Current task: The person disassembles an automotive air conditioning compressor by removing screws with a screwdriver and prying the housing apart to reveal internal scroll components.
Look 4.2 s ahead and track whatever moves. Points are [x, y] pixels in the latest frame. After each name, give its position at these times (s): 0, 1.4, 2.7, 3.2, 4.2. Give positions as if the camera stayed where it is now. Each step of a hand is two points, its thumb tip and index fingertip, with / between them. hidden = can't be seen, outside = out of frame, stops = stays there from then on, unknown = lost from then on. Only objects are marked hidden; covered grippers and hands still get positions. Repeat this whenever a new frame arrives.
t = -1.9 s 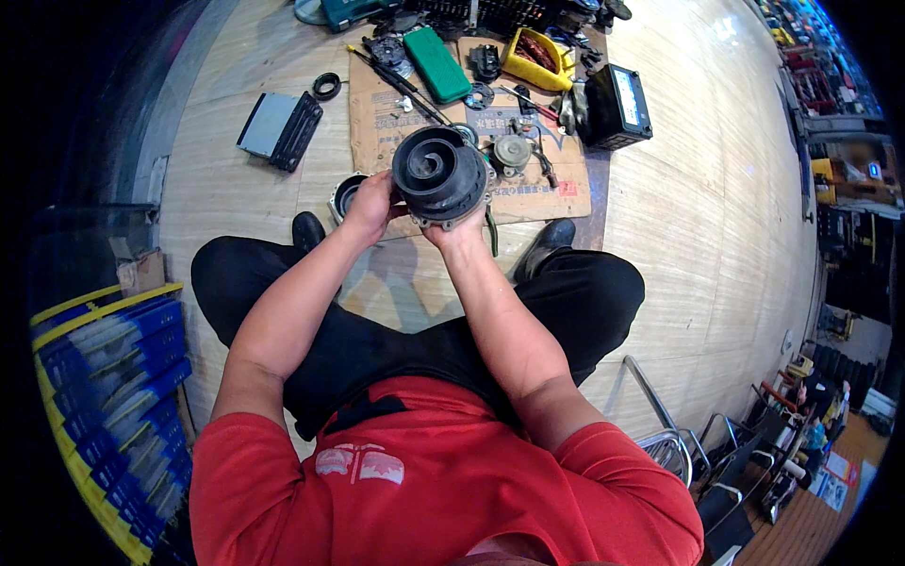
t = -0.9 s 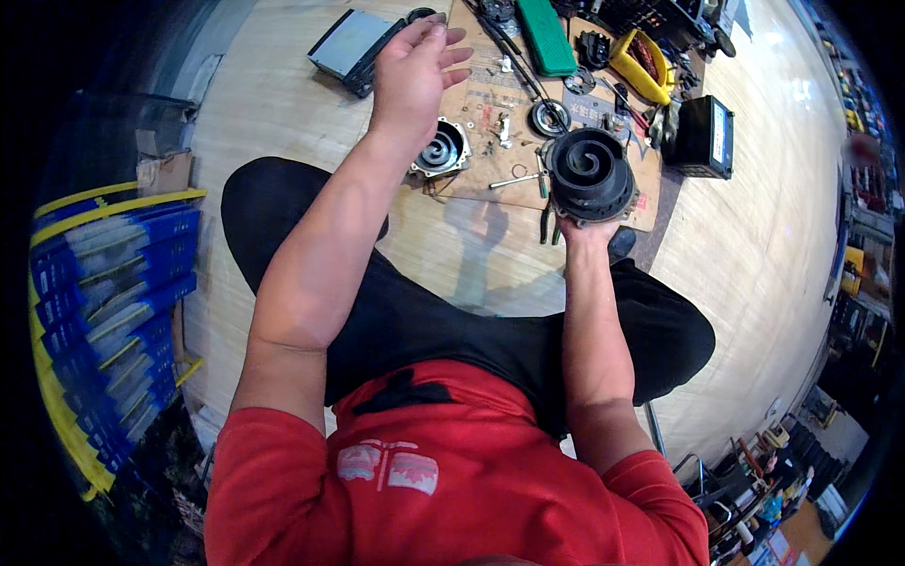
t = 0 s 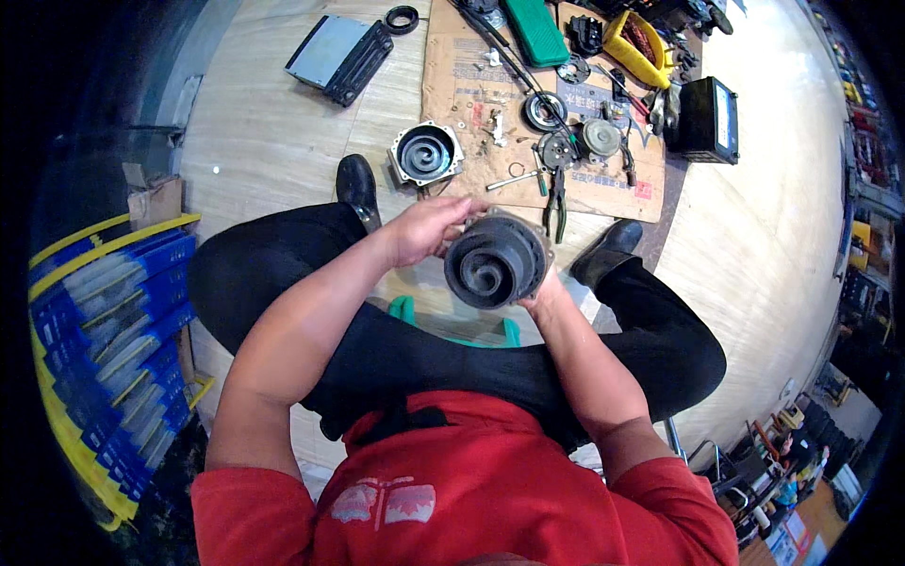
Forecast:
dark spiral scroll assembly: [496, 260] [474, 237] [540, 230] [520, 229] [523, 208]
silver scroll housing: [426, 154] [426, 154] [446, 166] [454, 173] [452, 171]
left hand: [471, 201]/[487, 214] [440, 195]/[450, 218] [418, 168]/[419, 176] [422, 180]/[427, 185] [419, 181]/[423, 184]
right hand: [515, 223]/[483, 217] [510, 206]/[479, 217] [568, 210]/[537, 207] [549, 217]/[522, 204] [557, 202]/[532, 192]

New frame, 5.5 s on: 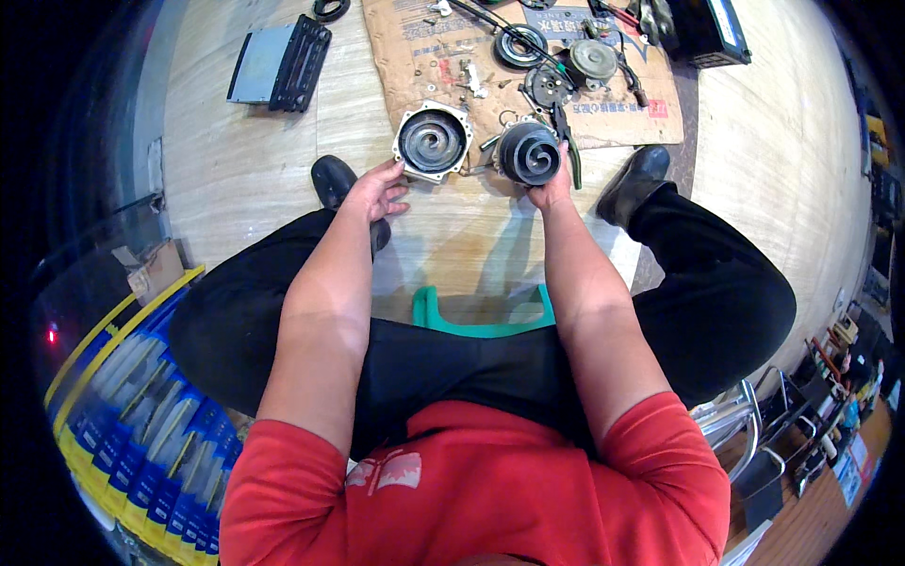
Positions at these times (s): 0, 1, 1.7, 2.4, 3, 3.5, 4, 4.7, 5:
dark spiral scroll assembly: [527, 153] [526, 150] [525, 148] [529, 149] [531, 151] [533, 152] [511, 144] [503, 147] [500, 150]
right hand: [567, 144]/[535, 136] [563, 142]/[535, 133] [563, 140]/[534, 132] [564, 142]/[535, 135] [568, 147]/[537, 137] [567, 149]/[539, 138] [551, 130]/[525, 132] [542, 131]/[519, 136] [541, 133]/[519, 136]

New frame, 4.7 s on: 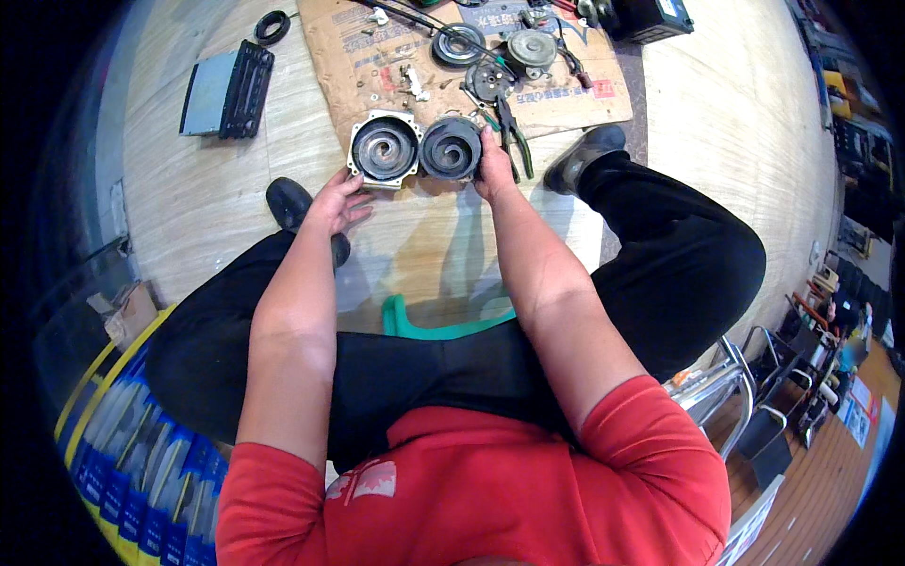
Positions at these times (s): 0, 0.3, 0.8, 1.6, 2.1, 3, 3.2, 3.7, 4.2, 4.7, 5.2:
dark spiral scroll assembly: [451, 147] [448, 150] [450, 143] [451, 143] [457, 141] [466, 145] stops
right hand: [488, 126]/[465, 134] [486, 127]/[465, 134] [492, 127]/[466, 131] [492, 125]/[468, 129] [494, 124]/[469, 129] [503, 130]/[477, 132] [505, 130]/[478, 131] [505, 132]/[476, 130] stops

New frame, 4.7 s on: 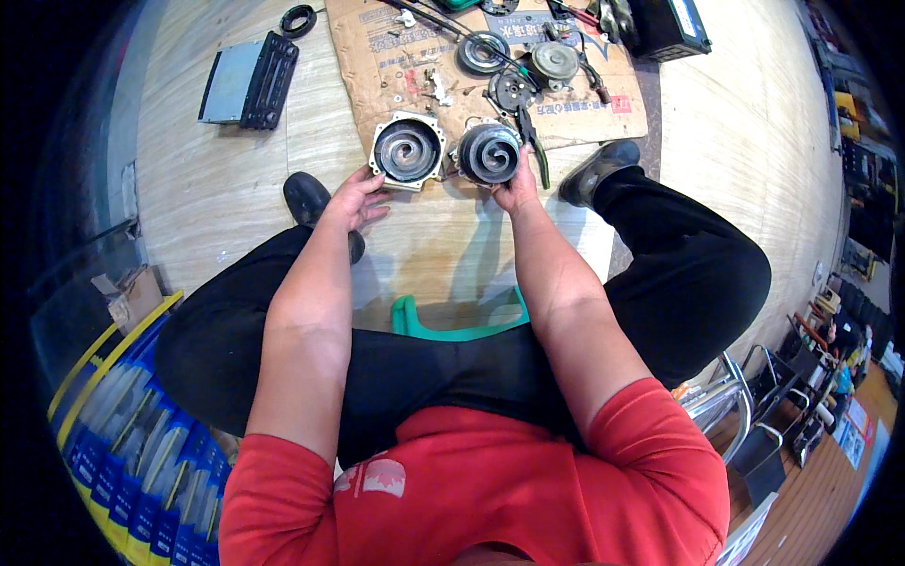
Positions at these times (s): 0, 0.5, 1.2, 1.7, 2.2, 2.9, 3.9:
dark spiral scroll assembly: [488, 153] [491, 151] [495, 151] [493, 152] [451, 121] [418, 119] [347, 103]
left hand: [385, 175]/[372, 167] [385, 175]/[373, 167] [381, 175]/[369, 169] [370, 156]/[347, 148] [398, 123]/[390, 82] [331, 86]/[376, 52] [270, 79]/[326, 66]
right hand: [527, 145]/[496, 140] [531, 144]/[497, 137] [531, 146]/[498, 137] [521, 132]/[487, 118] [506, 75]/[439, 59] [514, 65]/[435, 37] [481, 47]/[387, 34]

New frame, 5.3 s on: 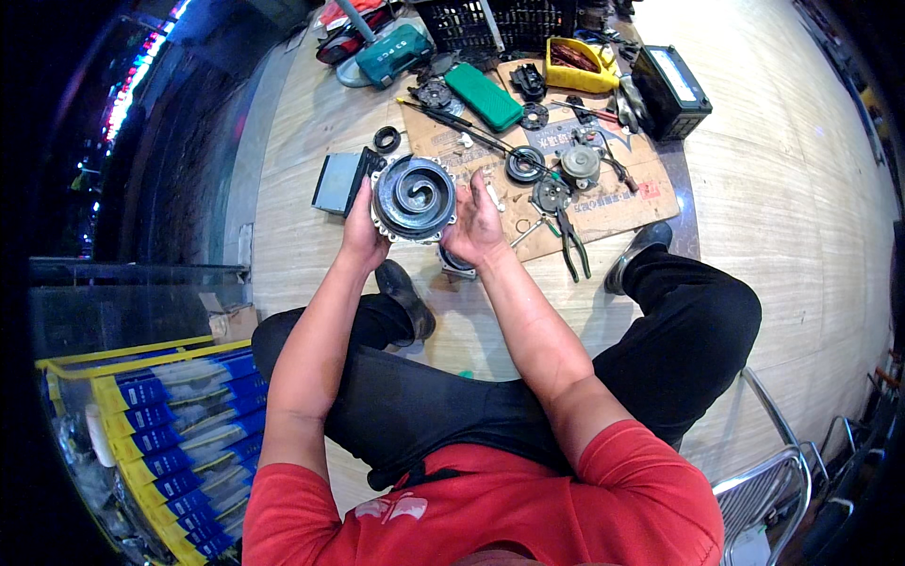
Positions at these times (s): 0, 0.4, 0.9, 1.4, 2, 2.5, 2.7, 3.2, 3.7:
dark spiral scroll assembly: [414, 200] [431, 179] [425, 138] [445, 147] [424, 159] stops
left hand: [368, 179]/[400, 174] [382, 165]/[416, 158] [368, 119]/[401, 97] [389, 129]/[430, 116] [380, 159]/[413, 147] stops
right hand: [479, 170]/[426, 176] [495, 149]/[437, 161] [485, 101]/[454, 98] [521, 107]/[464, 120] [476, 113]/[434, 135] stops

